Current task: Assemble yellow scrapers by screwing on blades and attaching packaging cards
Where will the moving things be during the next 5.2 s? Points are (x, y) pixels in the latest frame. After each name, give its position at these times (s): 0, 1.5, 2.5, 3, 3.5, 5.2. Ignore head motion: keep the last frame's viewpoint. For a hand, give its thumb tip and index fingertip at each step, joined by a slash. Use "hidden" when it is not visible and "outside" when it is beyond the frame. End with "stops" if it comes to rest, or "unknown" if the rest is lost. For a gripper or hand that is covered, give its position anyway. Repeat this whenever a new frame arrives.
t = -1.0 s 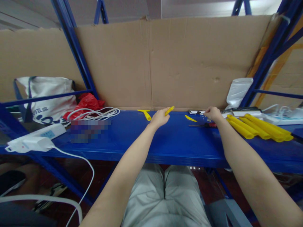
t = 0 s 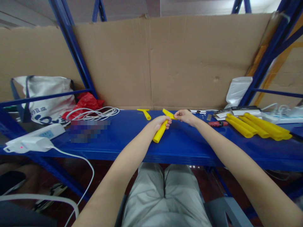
red and black screwdriver: (212, 124) hidden (200, 106) (197, 106) (195, 107) (191, 109)

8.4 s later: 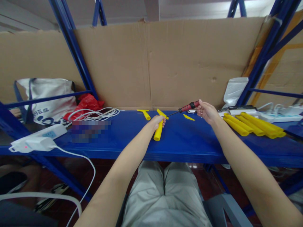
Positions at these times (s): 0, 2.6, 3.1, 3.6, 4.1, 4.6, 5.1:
red and black screwdriver: (187, 108) (188, 109) (187, 110) (192, 110) (188, 114) (172, 123) (174, 124)
right hand: (197, 98)/(200, 104) (198, 98)/(200, 105) (194, 100)/(199, 106) (199, 100)/(206, 105) (195, 104)/(200, 107) (181, 124)/(183, 123) (182, 122)/(186, 123)

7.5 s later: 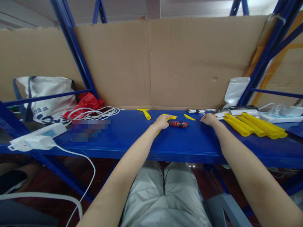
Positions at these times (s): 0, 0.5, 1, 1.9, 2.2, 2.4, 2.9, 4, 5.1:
yellow T-shaped scraper: (163, 124) (164, 124) (165, 123) (171, 117) (171, 118) (171, 117) (170, 117) (171, 116) (164, 122)
left hand: (167, 123)/(172, 116) (167, 123)/(173, 116) (167, 122)/(174, 116) (171, 121)/(180, 114) (171, 120)/(180, 114) (171, 119)/(179, 113) (169, 120)/(178, 112) (172, 118)/(180, 110) (168, 116)/(166, 109)
right hand: (200, 120)/(201, 121) (199, 121)/(199, 122) (198, 121)/(198, 122) (180, 114)/(181, 116) (180, 114)/(181, 114) (181, 113)/(182, 112) (181, 115)/(181, 116) (181, 110)/(182, 114) unknown

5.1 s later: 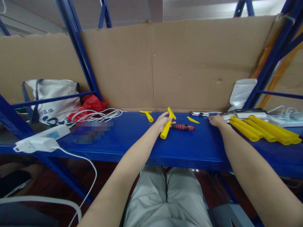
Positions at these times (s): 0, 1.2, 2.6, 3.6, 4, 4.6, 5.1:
red and black screwdriver: (179, 127) (179, 127) (179, 127) (179, 127) (178, 127) (179, 124) (188, 112)
left hand: (171, 119)/(169, 111) (174, 120)/(172, 111) (177, 122)/(178, 114) (176, 120)/(175, 111) (168, 118)/(164, 111) (167, 117)/(164, 110) (171, 117)/(166, 110)

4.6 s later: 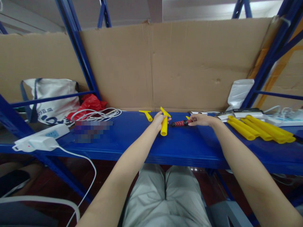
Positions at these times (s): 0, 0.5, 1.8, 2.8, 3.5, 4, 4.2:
yellow T-shaped scraper: (165, 123) (165, 124) (168, 129) (163, 126) stops
red and black screwdriver: (178, 124) (187, 112) (192, 106) (186, 105) (184, 107) stops
left hand: (167, 117)/(163, 109) (170, 116)/(166, 110) (173, 123)/(175, 118) (167, 120)/(165, 114) stops
right hand: (187, 125)/(188, 123) (192, 102)/(197, 105) (204, 95)/(206, 99) (199, 96)/(196, 100) (198, 96)/(195, 102) (198, 97)/(199, 103) (198, 97)/(199, 103)

